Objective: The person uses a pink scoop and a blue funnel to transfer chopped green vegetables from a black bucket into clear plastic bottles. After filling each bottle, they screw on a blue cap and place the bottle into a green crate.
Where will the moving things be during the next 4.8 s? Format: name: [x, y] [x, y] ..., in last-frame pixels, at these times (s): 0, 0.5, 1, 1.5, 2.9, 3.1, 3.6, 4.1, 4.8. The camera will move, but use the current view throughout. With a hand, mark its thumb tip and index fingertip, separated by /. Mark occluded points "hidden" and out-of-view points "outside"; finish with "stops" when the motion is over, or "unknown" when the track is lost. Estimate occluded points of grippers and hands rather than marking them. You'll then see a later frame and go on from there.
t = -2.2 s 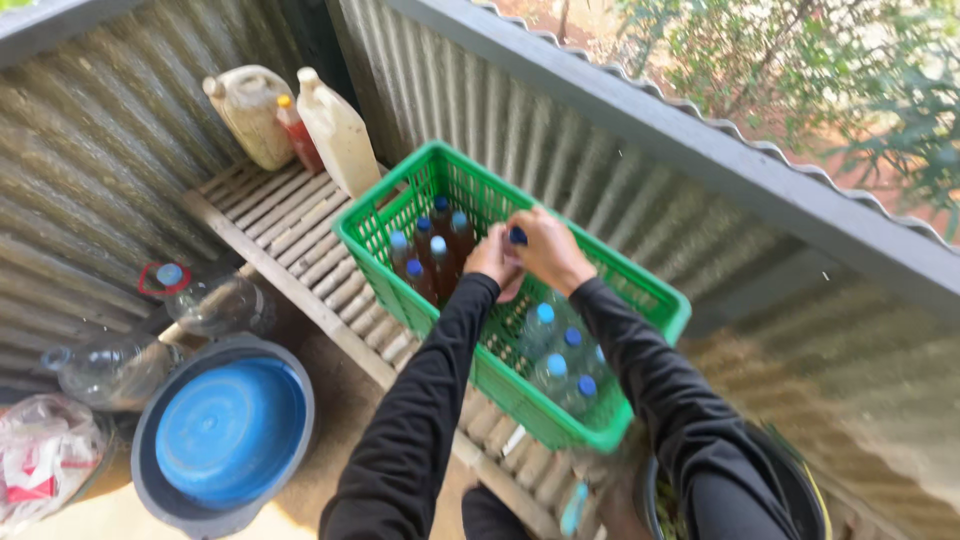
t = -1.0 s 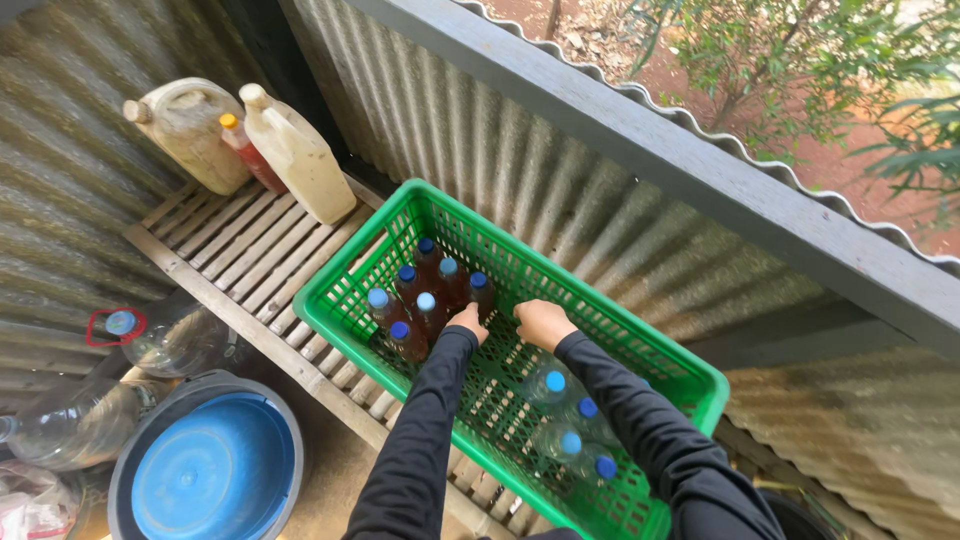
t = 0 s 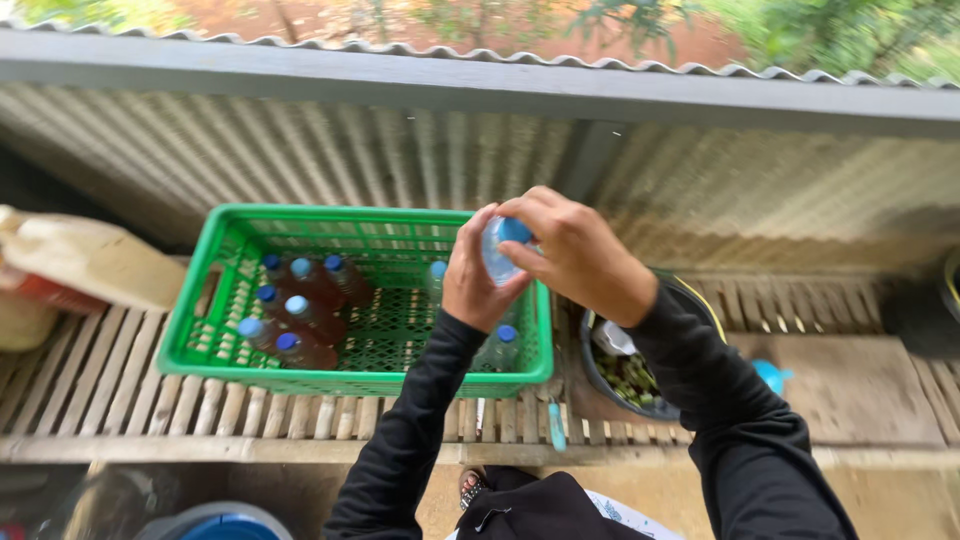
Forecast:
clear plastic bottle: [502, 252] [734, 351] [800, 354] [831, 367] [787, 358] [792, 356] [795, 341] [798, 340] [694, 364]
light blue bottle cap: [513, 233] [755, 336] [840, 338] hidden hidden [796, 354] stops
blue funnel: [770, 376] [770, 376] [770, 376] [770, 376] [770, 376] [770, 376] [879, 288] [825, 307] [655, 319]
left hand: [529, 270]/[491, 210] [740, 378]/[730, 312] [793, 373]/[775, 319] [807, 382]/[793, 333] [779, 387]/[764, 332] [786, 383]/[771, 329] [792, 364]/[776, 311] [804, 354]/[783, 306] [694, 357]/[670, 330]
right hand: [507, 248]/[501, 215] [737, 335]/[753, 319] [801, 341]/[818, 329] [853, 371]/[841, 351] [771, 360]/[778, 358] [774, 361]/[774, 358] [871, 313]/[877, 271] [833, 339]/[870, 282] [643, 380]/[640, 381]

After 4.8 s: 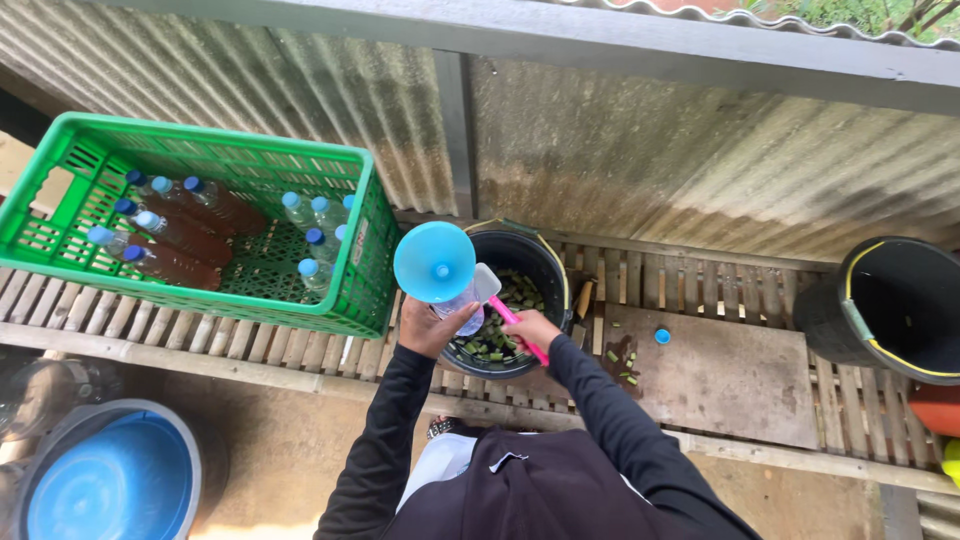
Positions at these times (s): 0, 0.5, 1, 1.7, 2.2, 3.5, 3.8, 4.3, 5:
clear plastic bottle: [458, 310] [429, 328] [424, 334] [424, 324] [424, 317] [439, 283] stops
blue funnel: [435, 262] [416, 281] [421, 289] [419, 284] [427, 282] [444, 250] stops
white scoop with pink handle: [494, 300] [526, 313] [499, 343] [520, 324] [521, 296] [458, 225] stops
left hand: [475, 306]/[458, 277] [445, 326]/[435, 299] [443, 334]/[435, 303] [444, 324]/[434, 295] [446, 318]/[426, 278] [459, 292]/[432, 245] stops
right hand: [499, 333]/[502, 333] [545, 335]/[543, 323] [515, 360]/[517, 361] [535, 352]/[532, 338] [542, 344]/[538, 323] [474, 304]/[486, 270] stops

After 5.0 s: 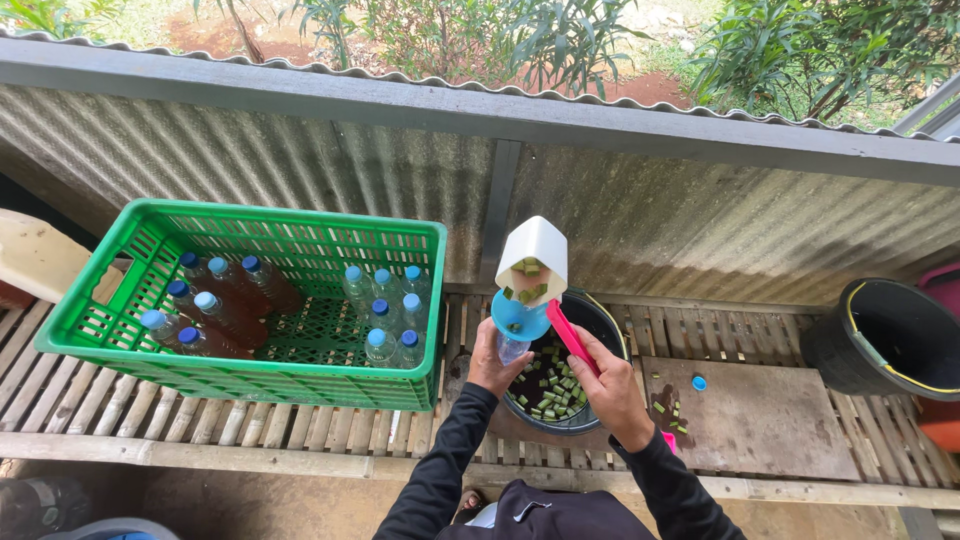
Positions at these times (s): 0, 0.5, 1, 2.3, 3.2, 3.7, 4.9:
clear plastic bottle: [513, 347] [513, 347] [513, 347] [512, 347] [512, 344] [508, 351] [496, 364]
blue funnel: [521, 315] [520, 316] [520, 317] [521, 317] [518, 322] [514, 337] [498, 329]
white scoop with pink handle: [543, 287] [544, 287] [544, 289] [545, 290] [541, 302] [536, 314] [539, 389]
right hand: [571, 359]/[576, 326] [571, 358]/[576, 323] [571, 360]/[576, 326] [571, 360]/[577, 325] [578, 361]/[574, 327] [580, 362]/[573, 333] [556, 404]/[556, 403]

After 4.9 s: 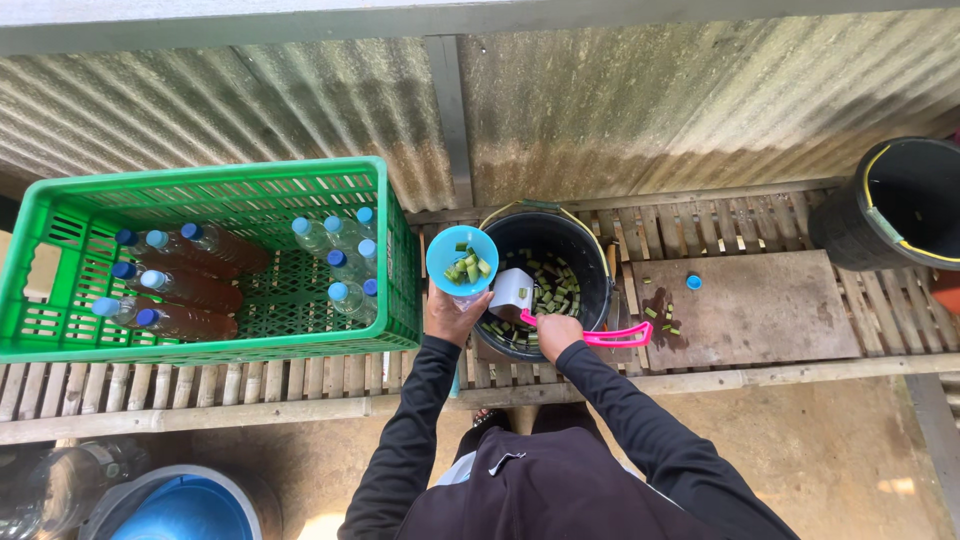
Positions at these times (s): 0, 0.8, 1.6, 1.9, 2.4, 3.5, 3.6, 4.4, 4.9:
blue funnel: [462, 261] [467, 257] [482, 253] stops
white scoop with pink handle: [523, 310] [550, 267] [501, 219] [493, 222] stops
right hand: [541, 324]/[542, 322] [578, 312]/[572, 288] [540, 297]/[535, 261] [533, 300]/[530, 264] stops

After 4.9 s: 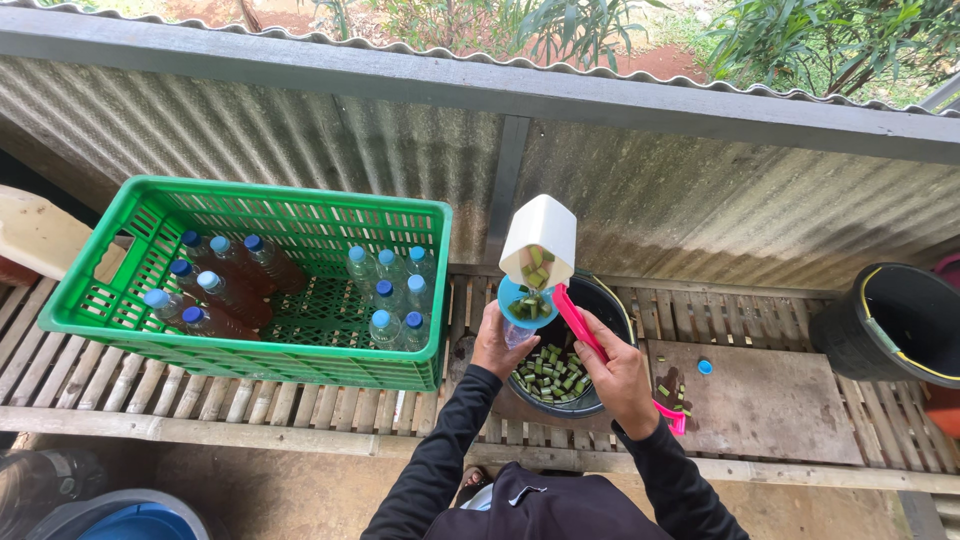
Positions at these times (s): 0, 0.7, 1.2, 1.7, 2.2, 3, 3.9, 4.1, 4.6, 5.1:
blue funnel: [528, 303] [528, 303] [528, 303] [527, 303] [525, 317] [520, 297] [531, 299] [537, 300] [571, 288] [563, 316]
white scoop with pink handle: [550, 272] [544, 274] [543, 274] [541, 274] [545, 297] [593, 315] [625, 313] stops
right hand: [577, 344]/[584, 308] [575, 343]/[580, 306] [574, 343]/[580, 307] [574, 343]/[578, 307] [590, 348]/[580, 318] [601, 359]/[603, 336] [552, 330]/[552, 318] [552, 331]/[553, 320] [604, 308]/[596, 308] [581, 325]/[569, 331]

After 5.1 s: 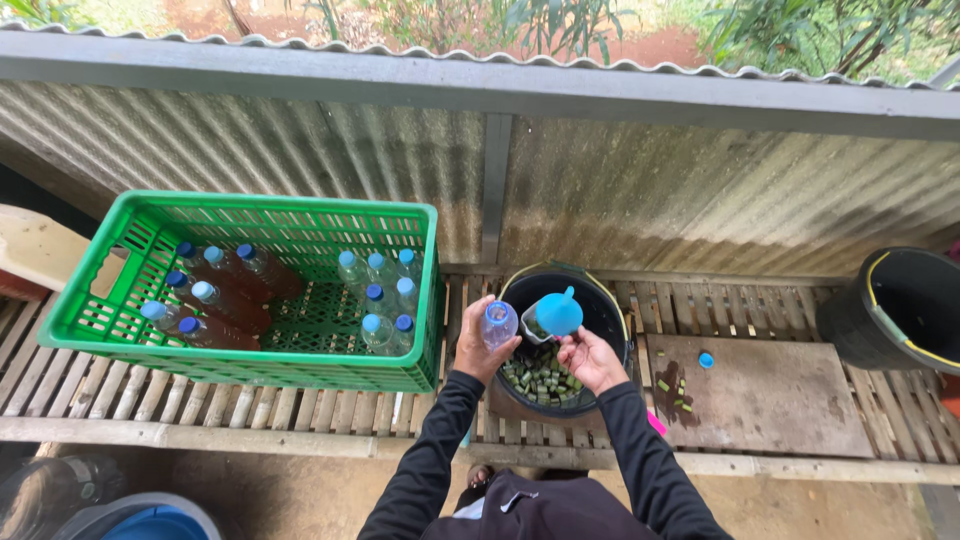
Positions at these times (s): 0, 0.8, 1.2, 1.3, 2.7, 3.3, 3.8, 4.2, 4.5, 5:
blue funnel: [559, 312] [523, 297] [508, 305] [507, 307] [504, 300] [521, 298] stops
white scoop with pink handle: [543, 328] [553, 331] [556, 331] [554, 332] [567, 325] [545, 268] [505, 276] [501, 276] stops
right hand: [578, 321]/[566, 328] [538, 323]/[540, 310] [572, 351]/[583, 339] [572, 359]/[581, 350] [597, 379]/[593, 357] [600, 337]/[592, 311] [572, 345]/[574, 314] stops

